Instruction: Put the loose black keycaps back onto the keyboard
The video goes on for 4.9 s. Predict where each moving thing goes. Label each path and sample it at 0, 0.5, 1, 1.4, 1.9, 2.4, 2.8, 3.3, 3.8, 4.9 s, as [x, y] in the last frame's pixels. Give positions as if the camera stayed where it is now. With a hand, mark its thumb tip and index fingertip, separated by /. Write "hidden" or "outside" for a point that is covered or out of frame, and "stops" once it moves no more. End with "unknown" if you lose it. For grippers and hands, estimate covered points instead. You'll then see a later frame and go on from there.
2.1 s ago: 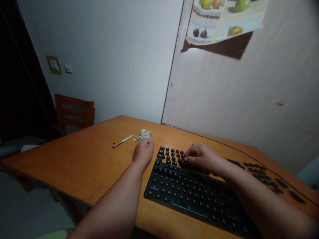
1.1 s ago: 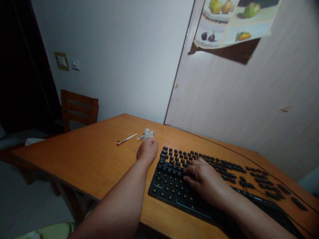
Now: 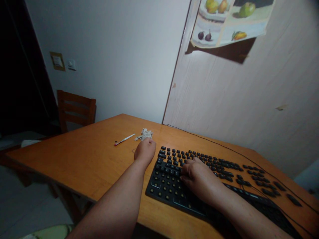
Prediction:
right hand: [184, 178]/[187, 182] [184, 178]/[186, 181] [184, 177]/[185, 181] [184, 178]/[186, 181] [191, 177]/[189, 183] [190, 180]/[185, 183] stops

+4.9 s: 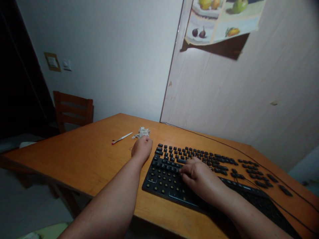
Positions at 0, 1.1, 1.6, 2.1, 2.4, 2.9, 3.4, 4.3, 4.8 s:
small black keycap: hidden [187, 148] [187, 149] [186, 150] [186, 151] [186, 149] [187, 147] [185, 169] [184, 171]
right hand: [184, 174]/[181, 180] [197, 147]/[196, 148] unknown

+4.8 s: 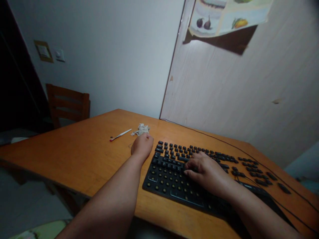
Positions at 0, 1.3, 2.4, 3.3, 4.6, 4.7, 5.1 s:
right hand: [187, 172]/[188, 173] [186, 172]/[189, 178] [186, 172]/[190, 179] [191, 175]/[189, 182] [191, 174]/[190, 181] [191, 174]/[189, 180] [193, 172]/[191, 178]

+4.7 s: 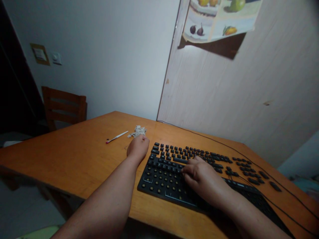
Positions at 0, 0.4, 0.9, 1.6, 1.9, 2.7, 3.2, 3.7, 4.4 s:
small black keycap: hidden hidden hidden [192, 148] [192, 148] [188, 149] [186, 149] [186, 148] [191, 160]
right hand: [186, 175]/[184, 181] [187, 172]/[186, 179] [187, 174]/[185, 180] [204, 144]/[200, 146] [192, 144]/[193, 141] unknown

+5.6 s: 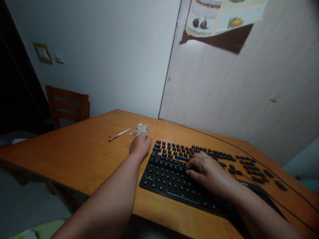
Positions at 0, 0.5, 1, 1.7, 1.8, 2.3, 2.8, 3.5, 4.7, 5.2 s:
right hand: [189, 172]/[189, 172] [189, 173]/[189, 174] [188, 171]/[190, 178] [189, 172]/[190, 178] [189, 172]/[190, 178] [194, 172]/[191, 177] [194, 175]/[193, 182] [194, 175]/[193, 181] [231, 140]/[223, 139] [238, 138]/[229, 136]

